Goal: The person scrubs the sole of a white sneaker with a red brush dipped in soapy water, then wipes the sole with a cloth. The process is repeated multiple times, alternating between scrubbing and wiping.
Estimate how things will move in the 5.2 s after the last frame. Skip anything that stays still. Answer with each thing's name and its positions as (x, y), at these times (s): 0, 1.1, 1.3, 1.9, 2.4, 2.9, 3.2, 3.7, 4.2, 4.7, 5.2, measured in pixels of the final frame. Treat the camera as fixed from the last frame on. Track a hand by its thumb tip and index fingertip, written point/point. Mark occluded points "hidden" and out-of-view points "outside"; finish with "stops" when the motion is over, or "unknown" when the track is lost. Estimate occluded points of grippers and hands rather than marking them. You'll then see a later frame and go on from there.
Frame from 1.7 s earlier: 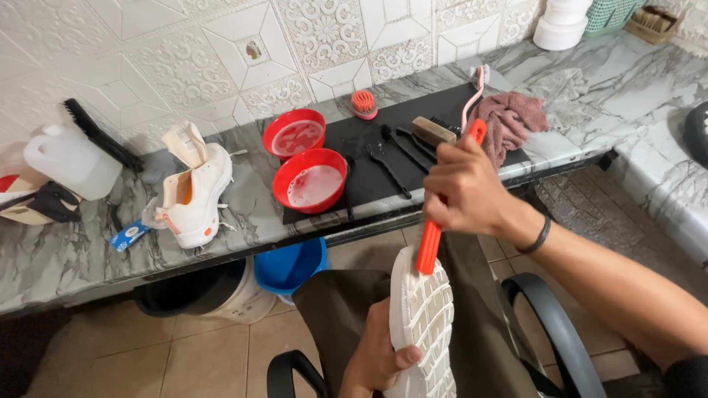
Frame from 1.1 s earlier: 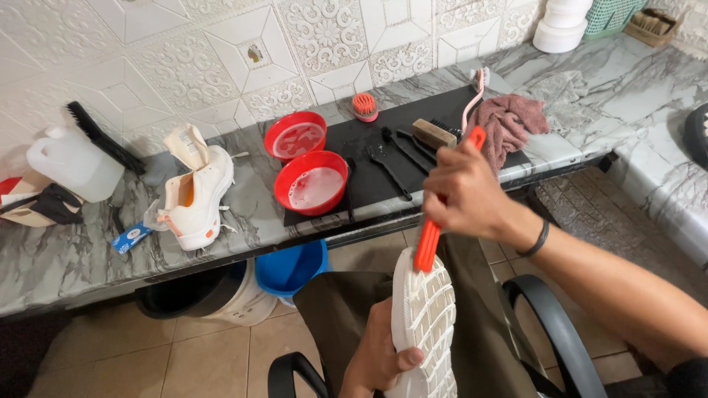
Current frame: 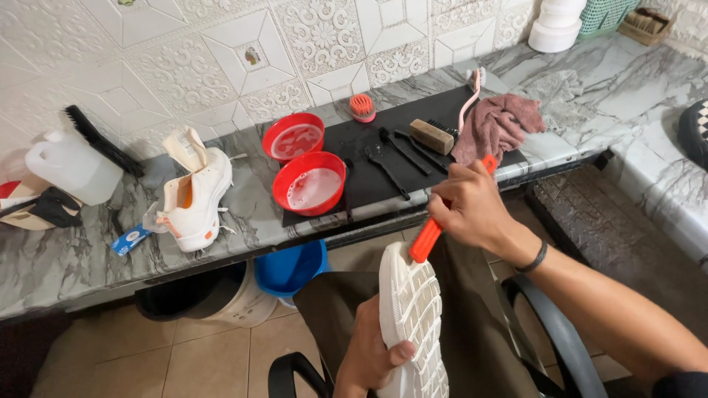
white sneaker: (413, 327) (411, 331) (411, 328) (410, 326) (415, 329) (418, 330) (417, 330) (422, 334) (421, 327) (429, 329) (418, 326)
red long-handled brush: (452, 210) (449, 203) (440, 220) (433, 210) (444, 196) (447, 188) (441, 202) (446, 185) (476, 221) (480, 233) (460, 245)
left hand: (410, 344)/(415, 306) (406, 349)/(420, 306) (404, 350)/(425, 307) (387, 366)/(392, 342) (403, 351)/(398, 312) (398, 346)/(402, 321) (404, 351)/(405, 308) (406, 354)/(408, 312) (423, 351)/(422, 314) (446, 351)/(428, 308) (423, 350)/(412, 311)
right hand: (437, 197)/(460, 212) (428, 189)/(454, 206) (415, 213)/(446, 223) (408, 205)/(436, 213) (419, 191)/(448, 199) (415, 204)/(442, 199) (409, 220)/(439, 218) (413, 197)/(441, 194) (455, 212)/(476, 229) (468, 212)/(488, 238) (445, 223)/(462, 246)

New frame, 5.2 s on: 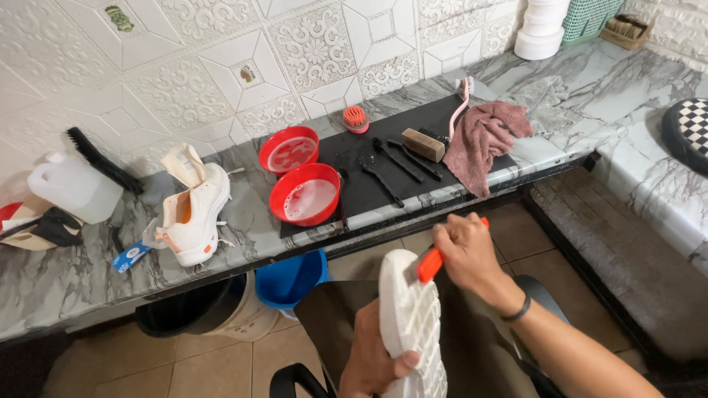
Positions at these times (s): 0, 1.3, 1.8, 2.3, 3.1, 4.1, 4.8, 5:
white sneaker: (413, 332) (374, 329) (359, 325) (351, 337) (407, 336) (407, 332) stops
red long-handled brush: (454, 250) (362, 159) (320, 148) (333, 180) (404, 196) (397, 214) (400, 209) (402, 205)
left hand: (417, 354)/(408, 317) (371, 369)/(352, 342) (346, 320)/(345, 318) (336, 365)/(330, 310) (368, 323)/(393, 293) (386, 300)/(413, 297) (382, 296)/(410, 295) (380, 293)/(413, 294)
right hand: (438, 228)/(456, 251) (370, 166)/(367, 156) (333, 145)/(320, 143) (351, 175)/(330, 178) (397, 195)/(409, 197) (380, 225)/(404, 221) (384, 217)/(408, 214) (385, 219)/(408, 216)

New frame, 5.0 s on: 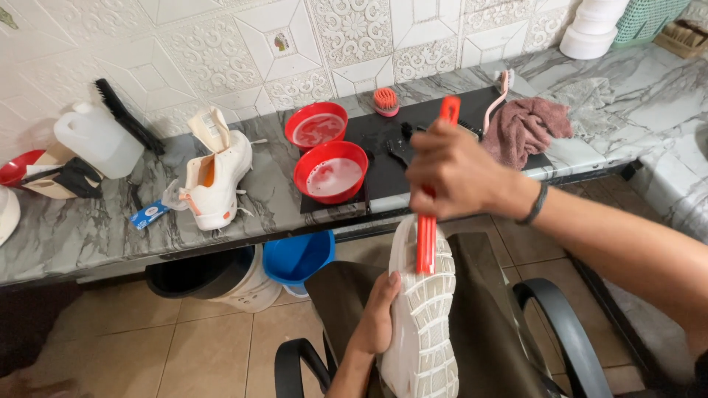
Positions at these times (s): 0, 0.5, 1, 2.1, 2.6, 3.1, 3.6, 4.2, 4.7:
white sneaker: (423, 311) (414, 314) (420, 304) (461, 309) (456, 315) (460, 312) (469, 303) (464, 305) (457, 302)
red long-handled brush: (434, 188) (426, 238) (444, 189) (524, 224) (502, 250) (508, 242) (554, 197) (562, 196) (509, 261)
left hand: (399, 274)/(431, 279) (387, 276)/(406, 282) (388, 270)/(419, 266) (453, 255)/(487, 279) (463, 248)/(467, 277) (466, 247)/(487, 267) (457, 256)/(473, 263) (447, 258)/(481, 274) (445, 244)/(490, 263)
right hand: (414, 200)/(438, 200) (406, 227)/(431, 228) (424, 189)/(450, 193) (500, 211)/(521, 227) (481, 230)/(503, 246) (487, 222)/(513, 236) (526, 195)/(539, 215) (533, 193)/(549, 215) (501, 234)/(517, 253)

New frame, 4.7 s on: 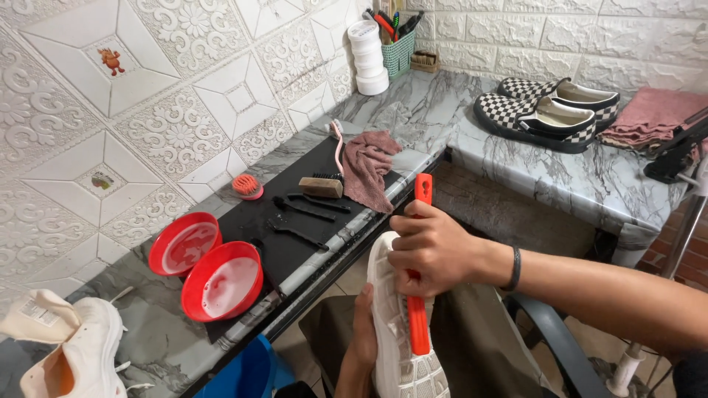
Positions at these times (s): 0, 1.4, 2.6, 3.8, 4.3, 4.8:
white sneaker: (404, 326) (352, 330) (374, 323) (368, 332) (366, 340) (372, 341)
red long-handled brush: (418, 268) (305, 217) (304, 224) stops
dusty pink cloth: (368, 165) (368, 165) (336, 254) (369, 251) (364, 244) (359, 277)
left hand: (366, 283)/(407, 275) (297, 316)/(342, 290) (319, 282)/(350, 269) (315, 317)/(351, 315) (315, 327)/(347, 336) (326, 332)/(353, 307)
right hand: (400, 251)/(419, 258) (311, 226)/(304, 219) (358, 286)/(334, 262) (357, 246)/(341, 233) (373, 249)/(352, 236) (358, 273)/(340, 256)

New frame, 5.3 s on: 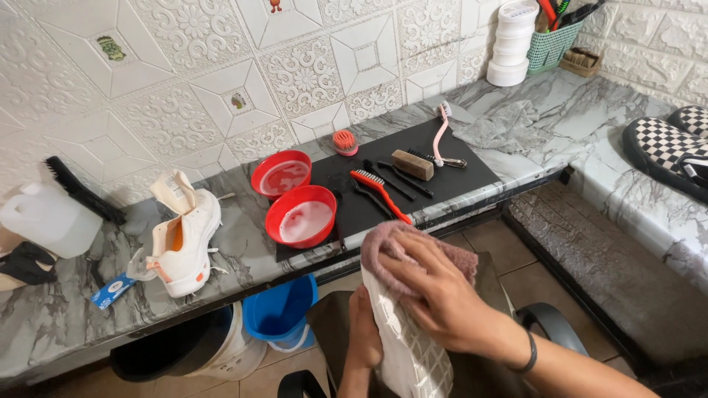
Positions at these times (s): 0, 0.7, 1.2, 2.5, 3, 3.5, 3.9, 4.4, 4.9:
white sneaker: (406, 329) (403, 329) (405, 329) (378, 331) (363, 339) (348, 346) (318, 343) (352, 324) (403, 321)
red long-handled brush: (383, 193) (383, 193) (383, 193) (383, 190) (309, 160) (305, 171) (323, 204) (357, 184) (389, 197)
dusty pink cloth: (412, 256) (443, 227) (447, 248) (452, 146) stops
left hand: (365, 287)/(394, 297) (361, 299)/(398, 292) (365, 297)/(401, 284) (331, 333)/(386, 305) unknown
right hand: (402, 289)/(380, 264) (454, 232)/(435, 213) (450, 236)/(439, 218) (386, 187)/(402, 196) (307, 157)/(317, 157) (315, 174)/(313, 162) (328, 207)/(326, 195) (374, 184)/(363, 184) (376, 206)/(397, 197)

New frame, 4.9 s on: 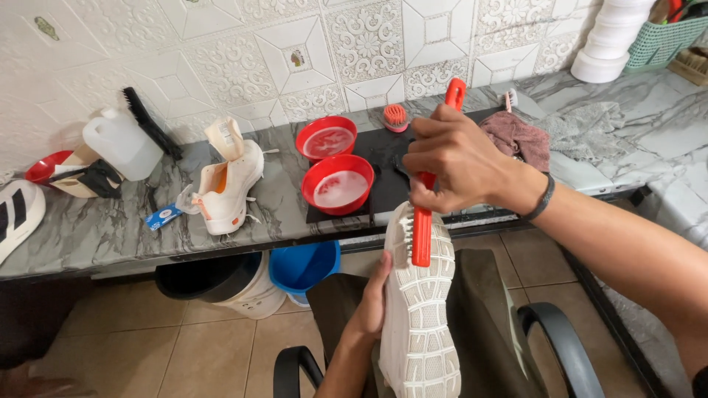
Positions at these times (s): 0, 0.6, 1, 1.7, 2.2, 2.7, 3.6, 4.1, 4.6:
white sneaker: (419, 304) (415, 313) (418, 309) (413, 314) (416, 305) (408, 307) (409, 298) stops
red long-handled brush: (431, 177) (420, 186) (428, 189) (428, 244) (444, 179) (428, 246) (448, 206) (449, 198) (443, 235)
left hand: (386, 256)/(429, 258) (395, 253)/(429, 283) (398, 254)/(421, 287) (392, 246)/(415, 261) (386, 259)/(418, 253) (386, 245)/(408, 265) (374, 259)/(406, 246) (368, 258)/(400, 239) (367, 256)/(399, 241)
right hand: (416, 184)/(440, 178) (403, 193)/(426, 190) (408, 197)/(433, 191) (406, 249)/(427, 244) (429, 175)/(452, 180) (405, 249)/(426, 246) (431, 206)/(454, 208) (435, 193)/(457, 201) (421, 240)/(445, 242)

